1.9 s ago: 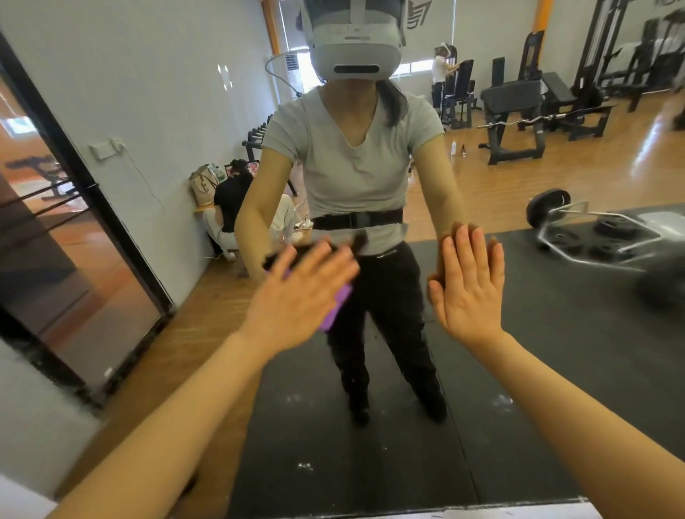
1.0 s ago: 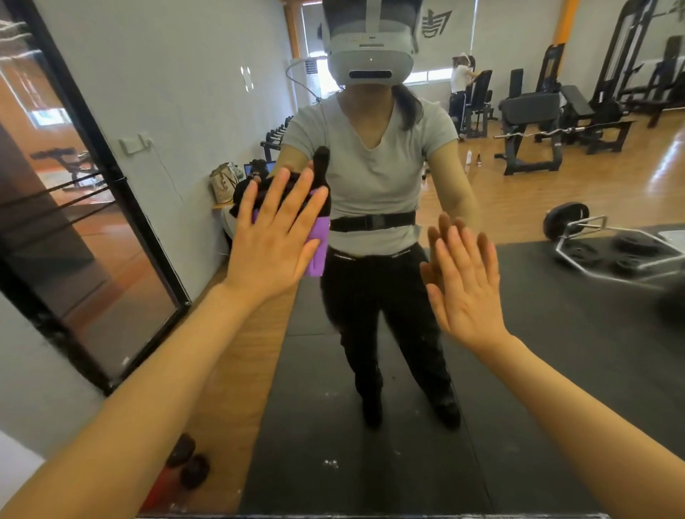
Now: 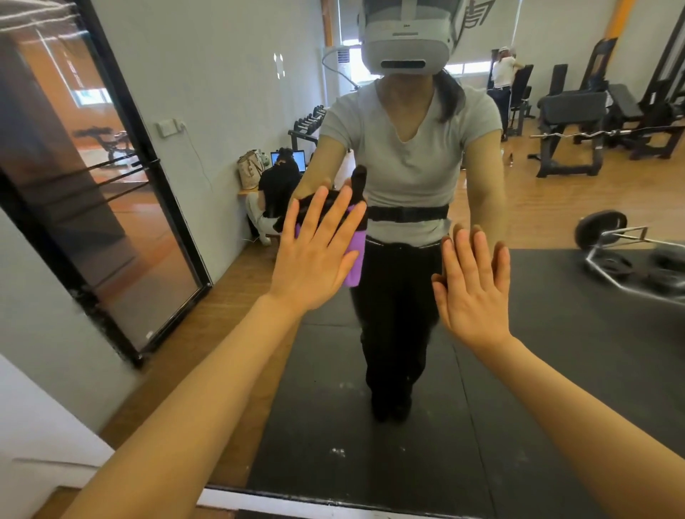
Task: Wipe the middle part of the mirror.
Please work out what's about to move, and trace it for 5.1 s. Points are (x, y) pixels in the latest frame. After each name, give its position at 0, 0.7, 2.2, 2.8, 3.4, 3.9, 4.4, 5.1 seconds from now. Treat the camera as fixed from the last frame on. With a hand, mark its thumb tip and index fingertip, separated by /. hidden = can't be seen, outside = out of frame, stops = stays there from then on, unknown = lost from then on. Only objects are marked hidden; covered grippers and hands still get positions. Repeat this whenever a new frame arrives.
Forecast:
purple and black cleaning cloth: (324, 235) (298, 230) (164, 207) (201, 241) (208, 270) (185, 278) (108, 230) (96, 235)
left hand: (354, 245)/(354, 195) (331, 237)/(335, 192) (192, 202)/(176, 155) (230, 245)/(224, 208) (230, 274)/(239, 247) (209, 291)/(217, 260) (147, 237)/(123, 196) (129, 245)/(118, 204)
right hand: (436, 273)/(452, 234) (437, 273)/(452, 234) (317, 262)/(324, 224) (315, 263)/(319, 226) (316, 262)/(320, 225) (316, 262)/(319, 225) (206, 262)/(201, 224) (204, 256)/(203, 223)

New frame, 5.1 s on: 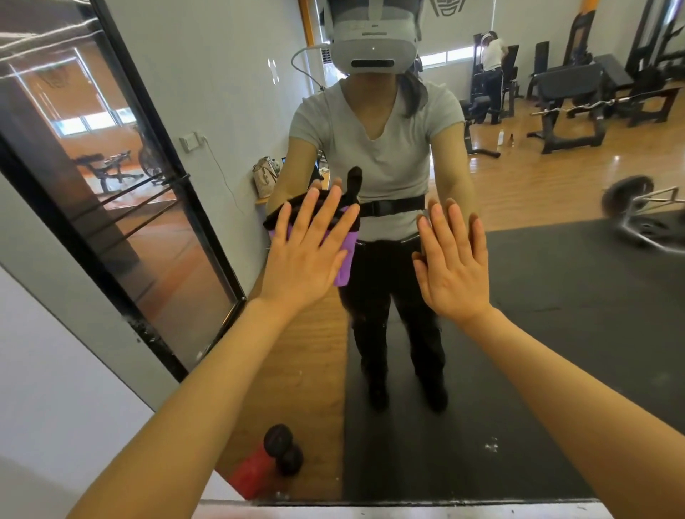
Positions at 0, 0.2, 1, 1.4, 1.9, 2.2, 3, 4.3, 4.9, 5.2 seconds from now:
purple and black cleaning cloth: (316, 235) (335, 261) (311, 281) (284, 296) (248, 291) (262, 319) (253, 327) (159, 271) (184, 332) (158, 293)
left hand: (344, 243)/(349, 196) (360, 273)/(372, 233) (335, 294)/(346, 257) (308, 304)/(322, 270) (278, 301)/(276, 263) (287, 330)/(290, 297) (279, 330)/(274, 297) (194, 268)/(152, 226) (204, 338)/(203, 321) (191, 304)/(174, 273)
right hand: (419, 248)/(428, 209) (419, 249)/(428, 210) (419, 249)/(429, 210) (376, 277)/(387, 232) (317, 281)/(314, 246) (318, 280)/(313, 246) (316, 283)/(311, 248) (266, 308)/(263, 267) (247, 306)/(253, 268) (247, 310)/(258, 273)

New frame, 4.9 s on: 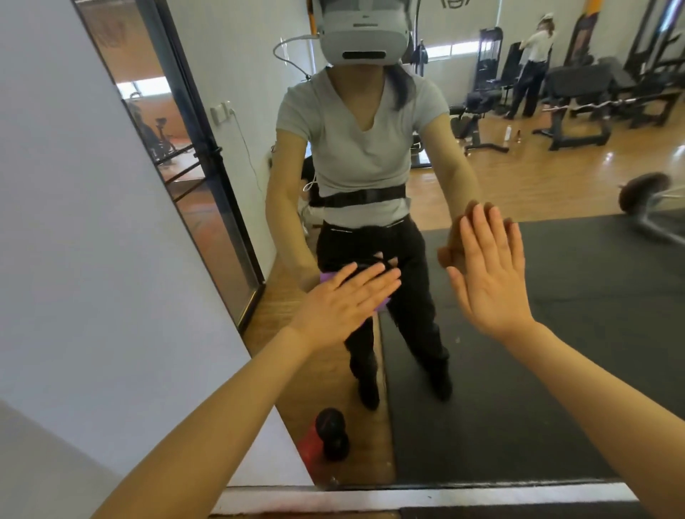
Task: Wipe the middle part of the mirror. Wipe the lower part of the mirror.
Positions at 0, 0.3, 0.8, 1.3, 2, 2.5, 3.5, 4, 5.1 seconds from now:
purple and black cleaning cloth: (354, 290) (348, 240) (332, 259) (302, 282) (282, 298) (286, 277) (250, 306) (274, 319) (281, 333)
left hand: (364, 299)/(394, 275) (375, 256)/(388, 213) (350, 267)/(371, 233) (320, 298)/(341, 268) (292, 310)/(315, 285) (310, 289)/(322, 260) (273, 306)/(247, 274) (292, 314)/(265, 291) (300, 329)/(283, 308)
right hand: (452, 257)/(470, 211) (449, 262)/(470, 219) (452, 262)/(470, 218) (433, 266)/(464, 220) (376, 266)/(385, 228) (375, 266)/(384, 229) (385, 272)/(386, 234) (422, 346)/(413, 317) (425, 339)/(441, 311)

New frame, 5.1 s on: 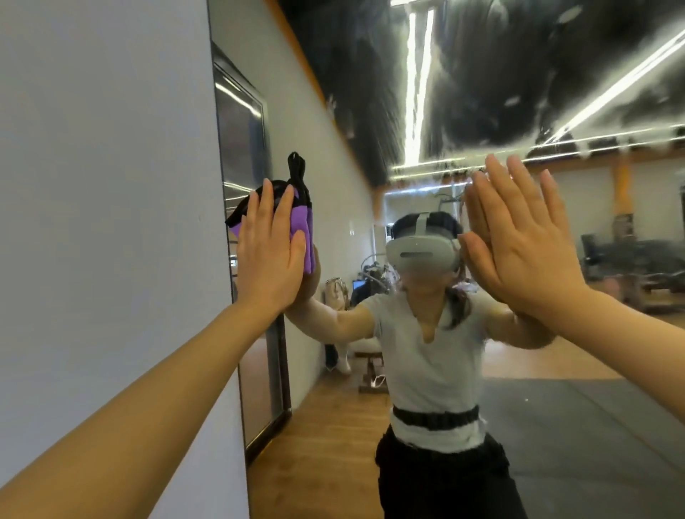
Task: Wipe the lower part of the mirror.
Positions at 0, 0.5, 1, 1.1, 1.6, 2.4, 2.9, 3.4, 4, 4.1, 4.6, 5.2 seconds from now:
purple and black cleaning cloth: (274, 226) (272, 201) (283, 296) (282, 301) (285, 213) (256, 251) (306, 206) (357, 284) (397, 306) (394, 284) (430, 249) (420, 197)
left hand: (298, 224)/(282, 185) (297, 196)/(290, 161) (311, 291)/(309, 254) (311, 299)/(311, 261) (312, 206)/(307, 174) (279, 246)/(269, 211) (336, 199)/(330, 167) (381, 298)/(387, 251) (417, 331)/(434, 286) (419, 305)/(431, 261) (456, 272)/(469, 226) (431, 200)/(445, 165)
right hand: (468, 224)/(484, 166) (471, 191)/(486, 143) (475, 193)/(488, 143) (473, 193)/(488, 144) (473, 192)/(486, 142) (474, 193)/(487, 143) (474, 192)/(488, 142) (474, 191)/(489, 142) (520, 196)/(532, 145) (531, 201)/(541, 151) (532, 209)/(541, 159) (530, 209)/(541, 160)

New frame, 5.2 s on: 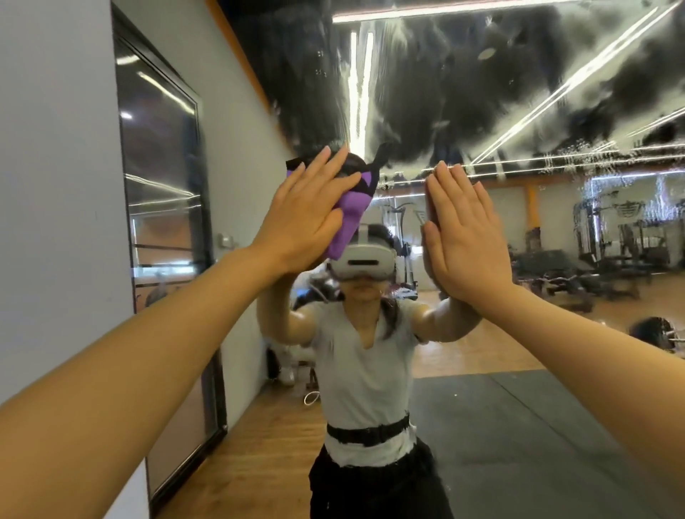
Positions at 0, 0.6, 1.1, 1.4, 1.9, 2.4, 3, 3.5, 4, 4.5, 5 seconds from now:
purple and black cleaning cloth: (334, 201) (322, 208) (350, 232) (372, 250) (363, 162) (350, 229) (382, 242) (393, 294) (413, 244) (433, 204) (447, 270)
left hand: (343, 204)/(357, 172) (323, 227)/(316, 175) (261, 205)/(236, 164) (283, 218)/(260, 181) (276, 221)/(259, 179) stops
right hand: (428, 215)/(437, 172) (339, 215)/(344, 169) (355, 239)/(359, 221) (356, 264)/(353, 225) (329, 171)/(338, 128) (317, 244)/(323, 196) (344, 256)/(355, 204) (357, 307)/(373, 258) (385, 248)/(405, 205) (403, 211)/(422, 161) (415, 279)/(434, 228)

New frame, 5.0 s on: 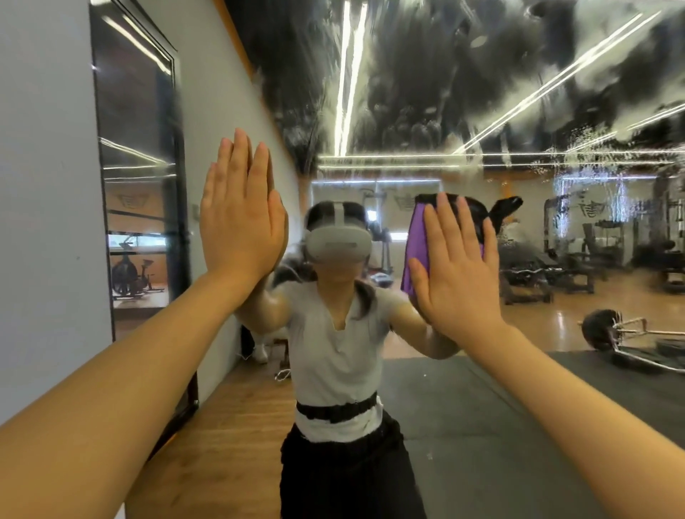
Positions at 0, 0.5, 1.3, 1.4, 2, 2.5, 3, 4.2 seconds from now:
purple and black cleaning cloth: (445, 247) (467, 239) (497, 217) (495, 264) (510, 206) (533, 163) (530, 262) (587, 240)
left hand: (270, 186)/(255, 139) (323, 209)/(315, 160) (390, 231)/(388, 180) (390, 230)/(386, 179) (390, 231)/(388, 180) (389, 232)/(387, 182) (394, 231)/(387, 181) (492, 254)/(494, 202)
right hand: (412, 254)/(434, 204) (439, 243)/(464, 197) (465, 220)/(490, 175) (461, 269)/(486, 223) (479, 211)/(507, 167) (502, 169)/(529, 123) (500, 265)/(525, 222) (552, 251)/(561, 202)

